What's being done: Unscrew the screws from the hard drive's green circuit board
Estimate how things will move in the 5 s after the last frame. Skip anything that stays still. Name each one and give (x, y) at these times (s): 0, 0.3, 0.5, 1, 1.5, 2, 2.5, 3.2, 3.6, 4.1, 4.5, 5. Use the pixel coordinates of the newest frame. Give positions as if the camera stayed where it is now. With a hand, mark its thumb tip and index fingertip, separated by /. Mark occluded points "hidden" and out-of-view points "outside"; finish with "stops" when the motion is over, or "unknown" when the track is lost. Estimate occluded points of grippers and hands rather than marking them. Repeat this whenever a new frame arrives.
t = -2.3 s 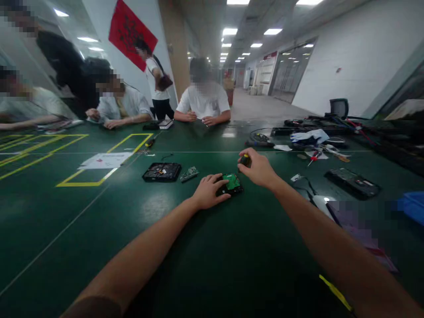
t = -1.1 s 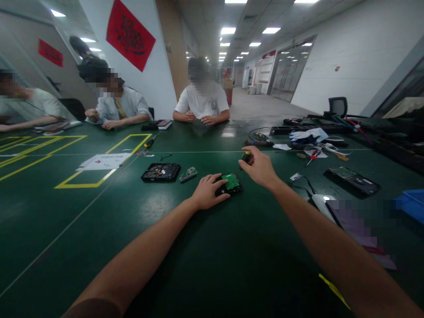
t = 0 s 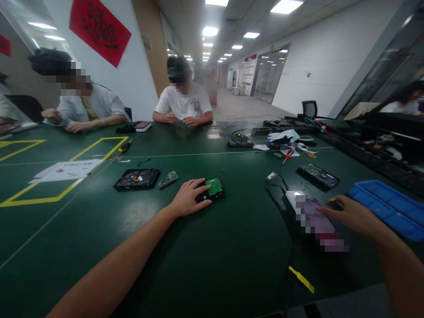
black and yellow screwdriver: (336, 204) (317, 178) (266, 164) (231, 167) (230, 167) (229, 167) (239, 187) (237, 193) (234, 193) (232, 194) (232, 194) (236, 190)
hard drive with green circuit board: (211, 190) (210, 190) (210, 190) (211, 191) (211, 194) (211, 193) (211, 193) (215, 200) stops
left hand: (209, 202)/(211, 186) (209, 202)/(211, 186) (209, 202)/(211, 186) (208, 204)/(211, 183) (208, 206)/(211, 185) (208, 206)/(211, 185) (212, 208)/(212, 185) (214, 214)/(217, 194) stops
right hand: (318, 205)/(328, 206) (297, 177)/(302, 177) (260, 171)/(261, 170) (226, 170)/(228, 167) (225, 170)/(227, 166) (225, 169)/(228, 166) (230, 191)/(232, 193) (228, 199)/(229, 200) (226, 197)/(226, 197) (224, 199)/(225, 200) (224, 199)/(226, 199) (226, 194)/(227, 195)

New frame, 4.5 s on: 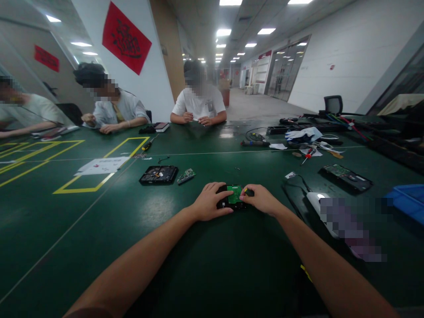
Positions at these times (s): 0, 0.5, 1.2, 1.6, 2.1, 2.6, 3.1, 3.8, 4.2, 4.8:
black and yellow screwdriver: (249, 193) (252, 188) (249, 191) (258, 176) (258, 172) (251, 178) (251, 183) (263, 174) (262, 173) (256, 177)
right hand: (241, 197)/(242, 197) (243, 192)/(243, 193) (242, 196)/(242, 197) (255, 179)/(251, 169) (253, 175)/(257, 161) (252, 184)/(249, 168) (251, 189)/(248, 171) (257, 181)/(269, 164) (255, 179)/(268, 163) (251, 184)/(262, 167)

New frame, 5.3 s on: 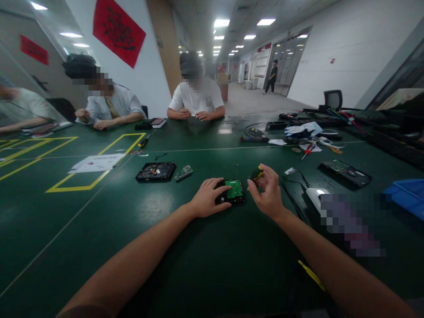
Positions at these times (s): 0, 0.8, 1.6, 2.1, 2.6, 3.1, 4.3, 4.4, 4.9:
right hand: (249, 184)/(261, 166) (249, 184)/(260, 166) (249, 185)/(260, 167) (249, 185)/(257, 166) (248, 185)/(257, 166) (243, 183)/(250, 164) stops

